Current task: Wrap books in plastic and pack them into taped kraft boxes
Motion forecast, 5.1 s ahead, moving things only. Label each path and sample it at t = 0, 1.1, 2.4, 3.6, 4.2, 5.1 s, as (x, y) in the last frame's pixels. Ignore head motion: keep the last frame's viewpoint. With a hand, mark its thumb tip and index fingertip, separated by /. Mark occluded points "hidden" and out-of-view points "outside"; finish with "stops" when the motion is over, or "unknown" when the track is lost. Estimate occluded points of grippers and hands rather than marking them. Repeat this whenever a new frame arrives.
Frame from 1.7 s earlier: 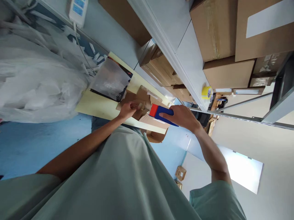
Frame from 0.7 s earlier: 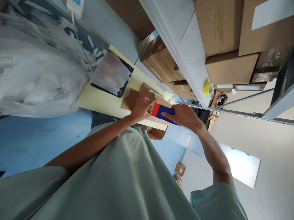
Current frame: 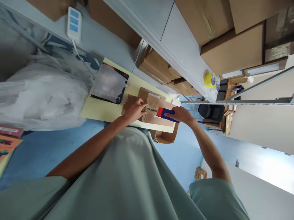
orange and blue tape dispenser: (167, 114) (180, 119) (172, 118) hidden (191, 57) (190, 59)
kraft box with white labels: (152, 110) (155, 111) (152, 111) (159, 112) (174, 118) (160, 109)
left hand: (146, 113)/(149, 106) (139, 104)/(137, 103) (138, 103)/(133, 104) (142, 102)/(139, 100) (197, 76)/(204, 71) (150, 109)/(139, 102)
right hand: (164, 114)/(172, 116) (180, 118)/(182, 121) (173, 119)/(174, 120) unknown

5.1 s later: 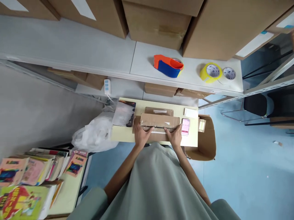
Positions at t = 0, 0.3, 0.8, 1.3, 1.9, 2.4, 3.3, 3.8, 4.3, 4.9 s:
kraft box with white labels: (158, 124) (159, 126) (163, 123) (158, 124) (159, 123) (159, 117) (159, 119) (159, 118) (162, 121) (163, 122)
left hand: (151, 126)/(142, 122) (143, 124)/(142, 125) (138, 127)/(139, 123) (139, 136)/(140, 133) (142, 118)/(139, 114) (140, 127)/(137, 123) (140, 130)/(132, 126) (148, 132)/(137, 123) (136, 126)/(135, 122) (124, 115)/(117, 110)
right hand: (166, 127)/(181, 123) (177, 128)/(175, 128) (187, 131)/(186, 130) (177, 134)/(175, 135) (182, 122)/(179, 121) (184, 130)/(180, 129) (179, 132)/(175, 132) (174, 136)/(176, 125) (170, 136)/(179, 124) (161, 139)/(170, 130)

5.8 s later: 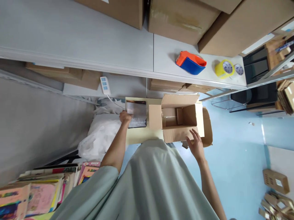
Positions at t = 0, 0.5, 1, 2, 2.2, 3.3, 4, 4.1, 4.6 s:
kraft box with white labels: (178, 118) (178, 118) (178, 118) (175, 118) (175, 116) (174, 116) (172, 111) (173, 111) (174, 115)
book wrapped in plastic: (136, 114) (135, 116) (179, 111) (203, 115) (191, 121) (202, 116) (202, 116) (202, 116) hidden
left hand: (133, 115)/(126, 112) (129, 118)/(121, 116) (163, 114)/(150, 108) (167, 126)/(159, 114) (166, 129)/(157, 116) (174, 140)/(169, 120) (171, 118)/(158, 94) (172, 116)/(161, 92) (167, 118)/(164, 113)
right hand: (187, 136)/(188, 130) (185, 125)/(183, 118) (199, 114)/(182, 109) (192, 110)/(190, 106) (183, 114)/(180, 111) (196, 138)/(198, 121) (196, 106)/(196, 97) (198, 101)/(196, 95) (197, 118)/(194, 115)

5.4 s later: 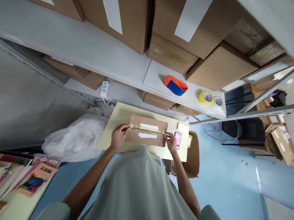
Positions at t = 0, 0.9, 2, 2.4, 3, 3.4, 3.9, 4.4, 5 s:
orange and blue tape dispenser: (176, 86) (173, 85) (136, 120) (129, 130) (126, 125) (126, 127) (126, 129) (136, 130) (150, 132)
left hand: (129, 128)/(129, 127) (134, 96)/(138, 95) (107, 120)/(110, 122) (115, 126)/(119, 129) (125, 127)/(126, 130) (131, 127)/(132, 130) (129, 135)/(131, 121) (132, 132)/(136, 125) (132, 131)/(133, 124)
right hand: (165, 134)/(164, 134) (170, 90)/(177, 85) (134, 128)/(136, 117) (123, 134)/(137, 131) (120, 125)/(134, 127) (120, 125)/(133, 128) (119, 127)/(134, 130) (130, 129)/(145, 132) (145, 132)/(155, 131)

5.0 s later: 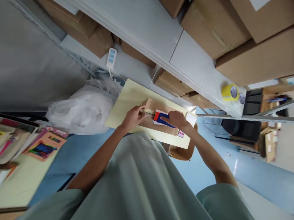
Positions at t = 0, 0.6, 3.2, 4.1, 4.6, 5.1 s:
orange and blue tape dispenser: (164, 119) (174, 122) (191, 117) (170, 134) (169, 136) (165, 134)
kraft box with white labels: (158, 117) (166, 118) (169, 114) (156, 119) (168, 123) (169, 125)
left hand: (146, 114)/(146, 107) (143, 109)/(140, 110) (143, 106)/(142, 104) (126, 119)/(120, 111) (172, 113)/(170, 109) (174, 115)/(170, 112)
right hand: (160, 118)/(168, 118) (174, 121)/(176, 122) (194, 118)/(186, 120) (171, 135)/(168, 136) (168, 140)/(169, 135) (165, 139)/(165, 133)

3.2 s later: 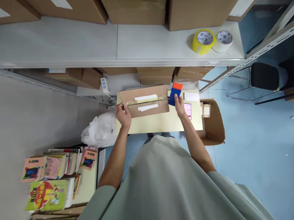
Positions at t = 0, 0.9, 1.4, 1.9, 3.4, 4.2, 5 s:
orange and blue tape dispenser: (175, 94) (168, 120) (173, 123) (168, 123) (163, 120) (168, 108) (147, 128)
kraft box with white labels: (145, 101) (141, 109) (141, 108) (142, 109) (144, 110) (149, 113) (140, 112)
left hand: (125, 106)/(125, 105) (122, 123)/(114, 118) (156, 100)/(155, 97) (159, 100)/(158, 100) (160, 104)/(160, 103) (163, 114)/(164, 114) (152, 104)/(151, 101)
right hand: (176, 93)/(174, 99) (168, 120)/(168, 123) (172, 128)/(174, 123) (168, 127)/(169, 122) (165, 121)/(163, 119) (172, 110)/(168, 108) (150, 130)/(145, 130)

